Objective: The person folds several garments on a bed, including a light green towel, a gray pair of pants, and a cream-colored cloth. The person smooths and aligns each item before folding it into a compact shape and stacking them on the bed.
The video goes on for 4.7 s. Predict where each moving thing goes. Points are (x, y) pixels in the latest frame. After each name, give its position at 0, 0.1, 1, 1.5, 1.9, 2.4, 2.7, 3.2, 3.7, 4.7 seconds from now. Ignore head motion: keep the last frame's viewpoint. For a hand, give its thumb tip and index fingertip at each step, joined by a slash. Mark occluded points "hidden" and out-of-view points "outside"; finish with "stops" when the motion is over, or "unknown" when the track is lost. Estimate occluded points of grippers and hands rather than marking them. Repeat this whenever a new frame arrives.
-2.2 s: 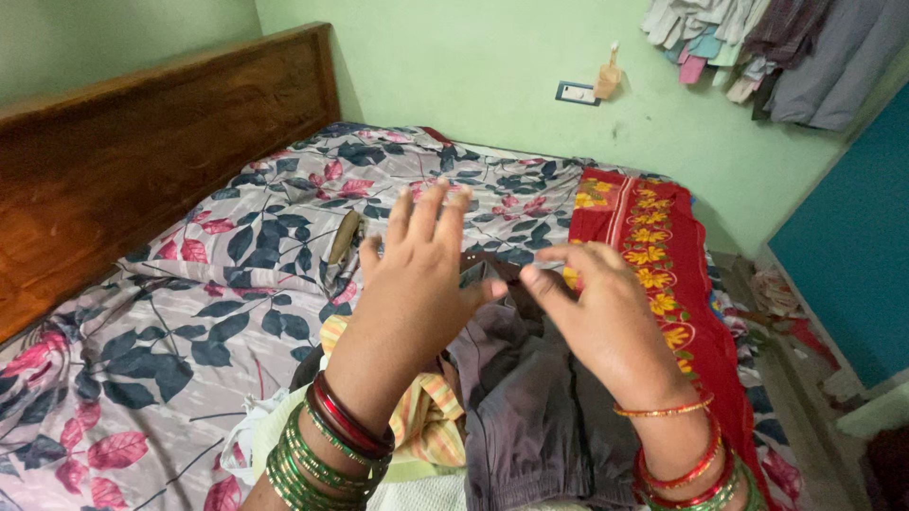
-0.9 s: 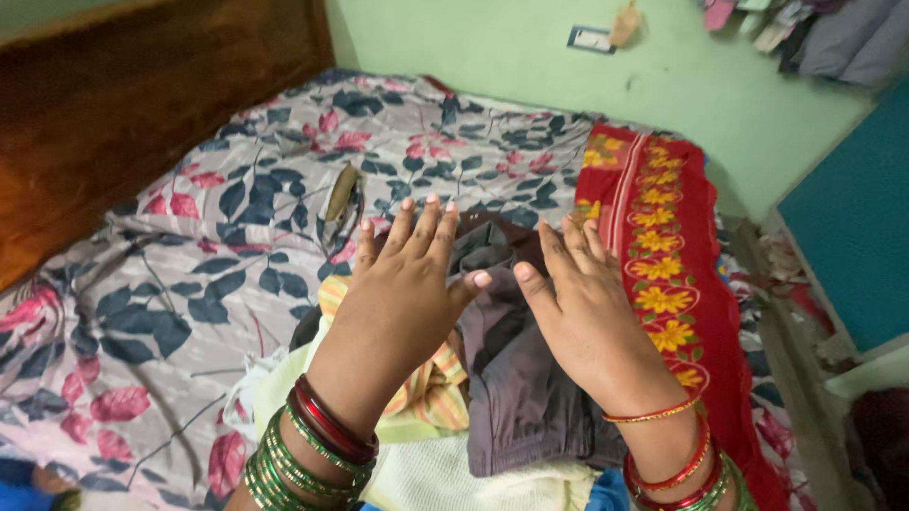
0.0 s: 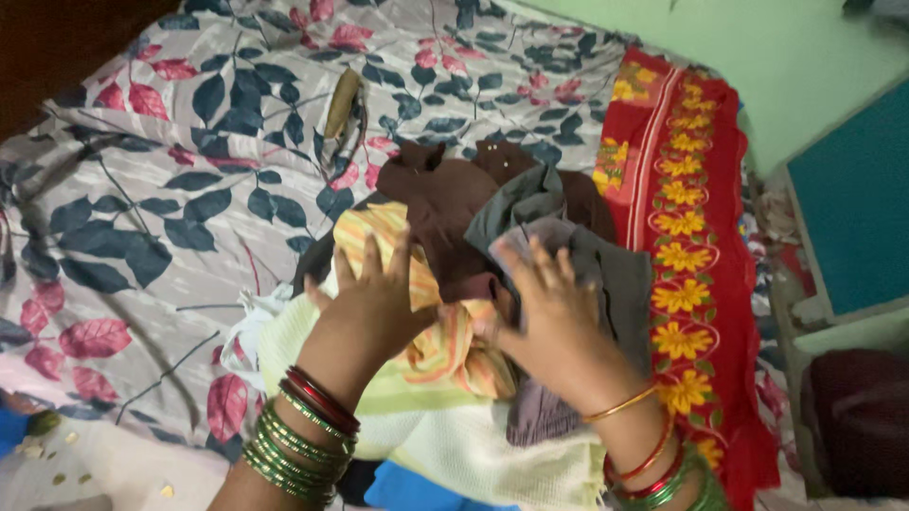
gray pants: (596, 295) (596, 295) (589, 298) (806, 303) (749, 359) (709, 347) stops
yellow and orange striped cloth: (433, 329) (433, 329) (466, 312) (606, 235) (570, 299) (536, 302) (510, 210) stops
dark brown garment: (454, 210) (454, 210) (479, 214) (814, 182) (582, 215) stops
light green fringed towel: (419, 423) (419, 423) (419, 423) (419, 423) (419, 423) (419, 423) (419, 423) (419, 423) (418, 344) (680, 299)
left hand: (436, 322)/(396, 239) (442, 334)/(383, 242) (461, 313)/(450, 268) (729, 249)/(720, 220) (678, 264)/(667, 227) (611, 254)/(580, 206) (539, 304)/(501, 247) (446, 381)/(434, 309) (441, 400)/(441, 325) (529, 299)/(496, 207)
right hand: (478, 324)/(503, 246) (465, 353)/(487, 256) (578, 300)/(607, 265) (908, 252)/outside (832, 239)/(858, 226) (670, 242)/(668, 240) (571, 296)/(563, 290) (480, 397)/(459, 322) (498, 346)/(479, 331) outside

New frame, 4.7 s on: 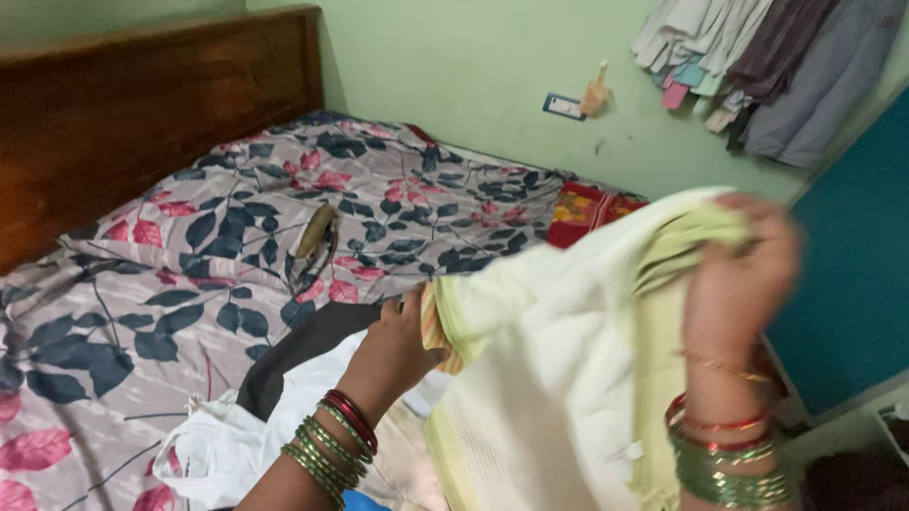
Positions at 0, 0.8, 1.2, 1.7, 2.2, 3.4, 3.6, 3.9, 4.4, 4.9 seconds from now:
light green fringed towel: (582, 355) (536, 423) stops
left hand: (447, 358)/(416, 282) (358, 307)/(336, 230) (338, 314)/(315, 235) (387, 319)/(365, 242) (476, 346)/(468, 264) (558, 469)/(565, 379) (505, 490)/(516, 392) (434, 496)/(448, 396) (317, 493)/(337, 384) (281, 450)/(294, 346)
right hand: (720, 239)/(721, 211) (411, 325)/(412, 306) (379, 334)/(383, 290) (429, 322)/(434, 277) (523, 338)/(532, 293) (615, 426)/(638, 378) (562, 442)/(588, 392) (492, 458)/(521, 404) (369, 470)/(406, 405) (308, 482)/(343, 406)

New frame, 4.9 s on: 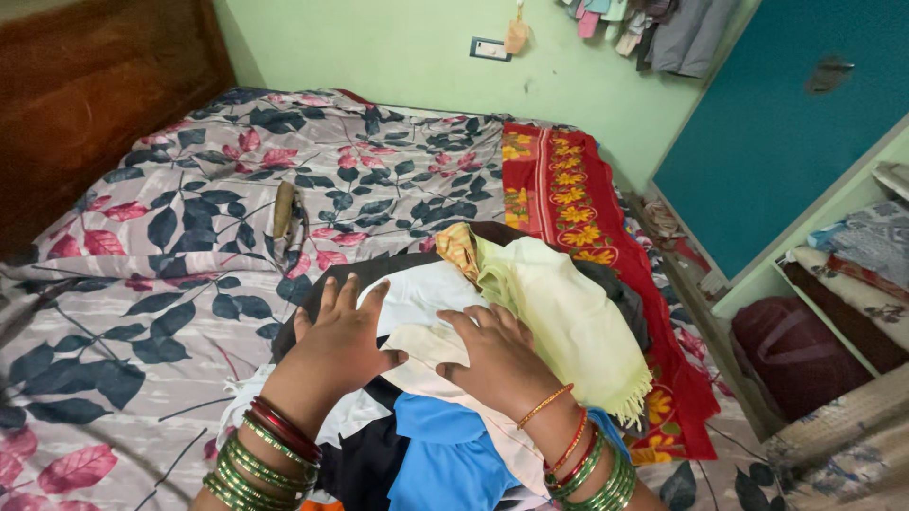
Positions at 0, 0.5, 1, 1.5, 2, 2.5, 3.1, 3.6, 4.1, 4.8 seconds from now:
left hand: (404, 361)/(381, 280) (491, 376)/(477, 299) (657, 336)/(648, 252) outside outside outside outside outside outside outside
right hand: (440, 372)/(443, 313) (536, 390)/(541, 330) (717, 335)/(725, 290) outside outside outside outside outside outside outside

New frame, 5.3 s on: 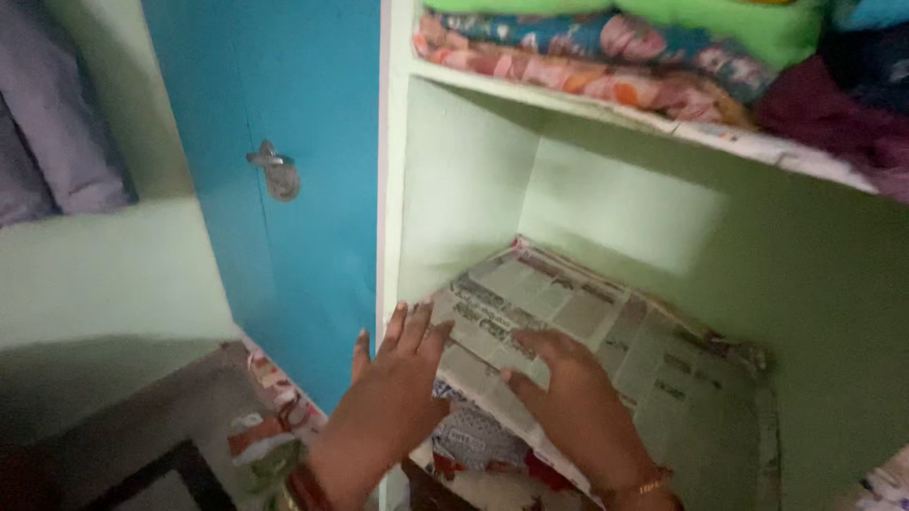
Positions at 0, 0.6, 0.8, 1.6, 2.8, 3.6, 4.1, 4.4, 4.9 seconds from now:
left hand: (447, 412)/(445, 322) (461, 387)/(460, 306) (460, 382)/(464, 303) (517, 424)/(530, 335) (515, 420)/(534, 323) (438, 311)/(428, 237) (437, 298)/(411, 233) (409, 326)/(381, 261) (320, 421)/(266, 342)
right hand: (506, 373)/(516, 333) (500, 374)/(518, 334) (477, 378)/(503, 336) (558, 431)/(606, 387) (553, 435)/(615, 393) (425, 309)/(440, 285) (440, 298)/(445, 287) (414, 319)/(416, 308) (337, 403)/(338, 384)

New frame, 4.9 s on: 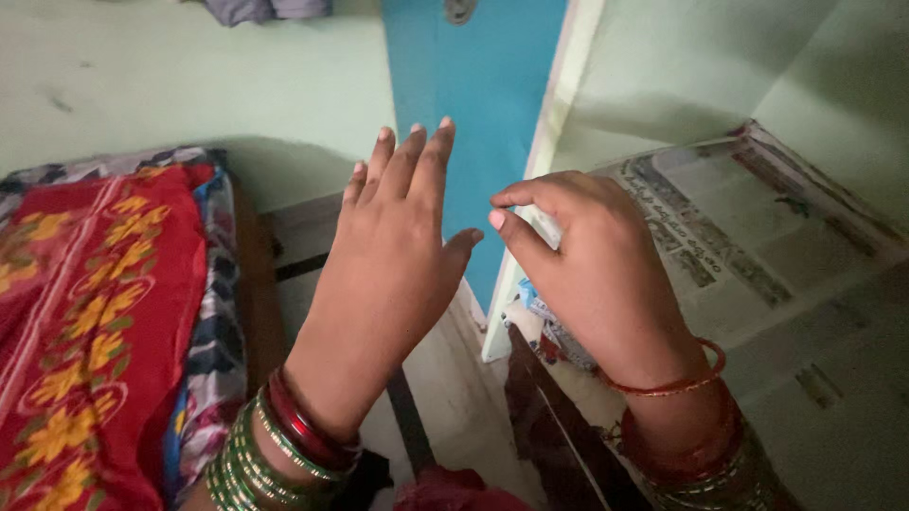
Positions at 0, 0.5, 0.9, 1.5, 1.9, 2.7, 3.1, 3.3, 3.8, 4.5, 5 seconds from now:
left hand: (470, 238)/(439, 125) (355, 392)/(269, 295) outside unknown
right hand: (497, 218)/(502, 200) (381, 415)/(388, 384) outside unknown

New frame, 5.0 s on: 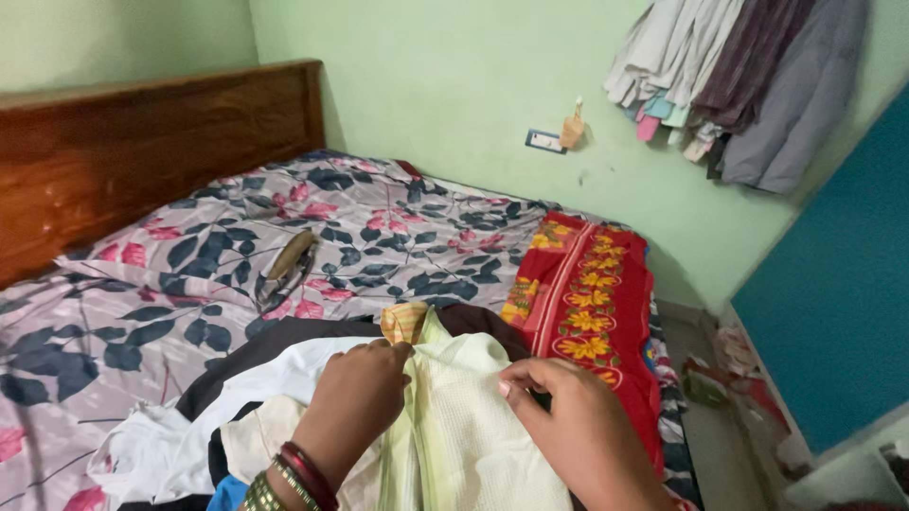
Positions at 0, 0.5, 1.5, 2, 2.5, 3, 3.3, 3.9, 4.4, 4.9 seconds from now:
light green fringed towel: (462, 419) (462, 419) (457, 438) (468, 426) (488, 406) (530, 386) (526, 382) (494, 425) (492, 405) (516, 325)
left hand: (403, 381)/(396, 365) (384, 368)/(410, 331) (433, 358)/(434, 344) (502, 335)/(504, 309) (460, 329)/(487, 309) (387, 295)/(389, 283) (394, 227)/(390, 228) (511, 332)/(509, 296) (468, 300)/(476, 281) (406, 191)/(405, 183)
right hand: (508, 390)/(506, 371) (440, 381)/(445, 375) (451, 371)/(458, 361) (481, 364)/(512, 307) (586, 327)/(570, 304) (671, 297)/(677, 283) (653, 294)/(663, 283) (498, 313)/(498, 285) (493, 342)/(513, 339) (682, 260)/(674, 239)

